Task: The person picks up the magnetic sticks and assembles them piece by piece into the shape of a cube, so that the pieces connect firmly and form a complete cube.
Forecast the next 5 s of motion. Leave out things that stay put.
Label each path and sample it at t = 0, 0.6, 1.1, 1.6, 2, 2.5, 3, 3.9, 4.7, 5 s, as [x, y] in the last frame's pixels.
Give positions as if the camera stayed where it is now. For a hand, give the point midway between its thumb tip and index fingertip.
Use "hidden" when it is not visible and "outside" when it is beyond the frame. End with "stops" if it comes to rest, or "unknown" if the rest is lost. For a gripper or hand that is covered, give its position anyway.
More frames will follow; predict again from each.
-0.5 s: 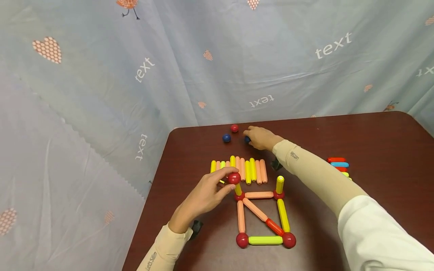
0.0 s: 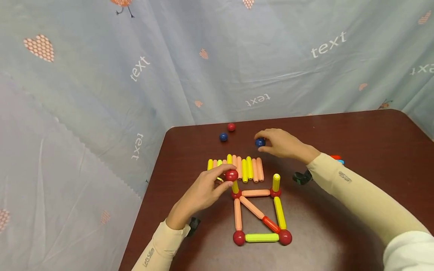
blue magnetic ball: [260, 142] [278, 171] stops
long pink magnetic stick: [260, 169] [260, 169] [260, 169] [260, 169] [260, 169] [264, 171] [271, 162] [251, 178] [253, 173] [254, 172]
right hand: [247, 146] [266, 173] [265, 175] [271, 177] [266, 173] [254, 176] [258, 164] [241, 180] [242, 176] [245, 175]

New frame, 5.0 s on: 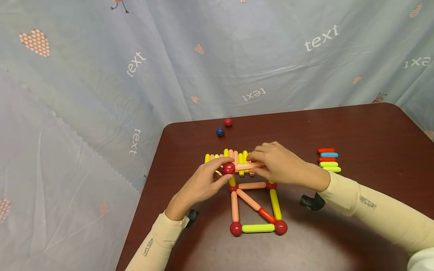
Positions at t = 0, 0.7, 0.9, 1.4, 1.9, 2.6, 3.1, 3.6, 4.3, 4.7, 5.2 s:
long pink magnetic stick: [252, 172] [252, 172] [252, 172] [253, 164] [263, 169] [297, 157] [266, 186] [252, 185] [251, 181] [251, 180] [248, 180]
right hand: [240, 168] [273, 159] [263, 164] [244, 165] [248, 165] [282, 158] [252, 185] [239, 181] [238, 178] [243, 179] [314, 161]

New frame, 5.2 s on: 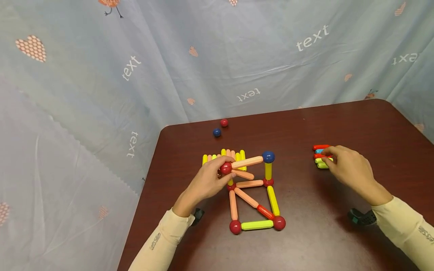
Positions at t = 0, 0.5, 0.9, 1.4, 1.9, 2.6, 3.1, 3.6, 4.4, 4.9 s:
short lime magnetic stick: [324, 166] [326, 165] [321, 168] [273, 183] [256, 183] [258, 183] [254, 179] stops
right hand: [310, 158] [314, 167] [308, 169] [263, 185] [247, 185] [249, 186] [246, 181] stops

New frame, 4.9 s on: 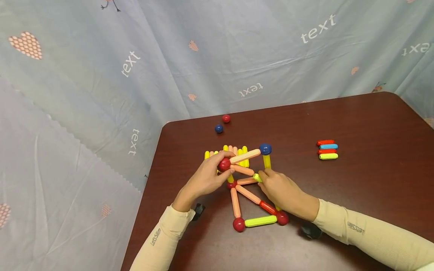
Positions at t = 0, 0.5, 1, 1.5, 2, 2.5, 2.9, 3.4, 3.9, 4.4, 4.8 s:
blue magnetic ball: [265, 149] [265, 149] [265, 149] [268, 154] [269, 162] [272, 161] [273, 162] [275, 163] stops
long pink magnetic stick: [245, 156] [245, 156] [245, 156] [246, 159] [248, 162] stops
long yellow magnetic stick: [207, 155] [207, 155] [207, 155] [207, 155] [207, 155] [207, 155] [207, 155] [207, 165] [200, 167] [229, 205] [234, 218]
left hand: [225, 164] [225, 165] [225, 165] [226, 164] [227, 165] [205, 151] [195, 154] [197, 157] [190, 164] [217, 201] [224, 215]
right hand: [249, 180] [247, 176] [250, 176] [254, 152] [258, 162] stops

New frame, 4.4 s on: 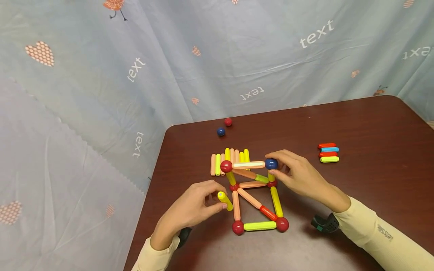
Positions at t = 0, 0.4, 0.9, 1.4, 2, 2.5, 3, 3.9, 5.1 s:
long yellow magnetic stick: [225, 201] [232, 215] [234, 219] stops
blue magnetic ball: [221, 132] [221, 132] [221, 132] [221, 132] [221, 132] [221, 132] [221, 132] [218, 131] [228, 204]
left hand: [218, 202] [224, 215] [226, 219] [226, 222] [225, 224] [196, 166] [206, 134] [212, 130] [224, 208]

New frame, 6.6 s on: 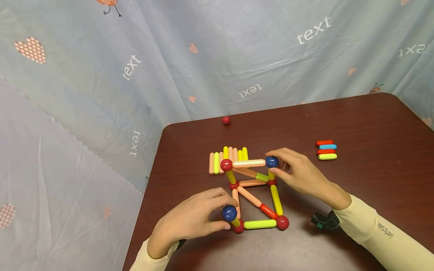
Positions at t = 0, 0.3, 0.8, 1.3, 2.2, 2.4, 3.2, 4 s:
long pink magnetic stick: [212, 163] [212, 163] [212, 163] [212, 163] [207, 163] [206, 164] [222, 185] [225, 188]
left hand: [224, 218] [225, 217] [219, 204] [199, 159] [198, 158] [199, 153] [212, 170] [218, 183]

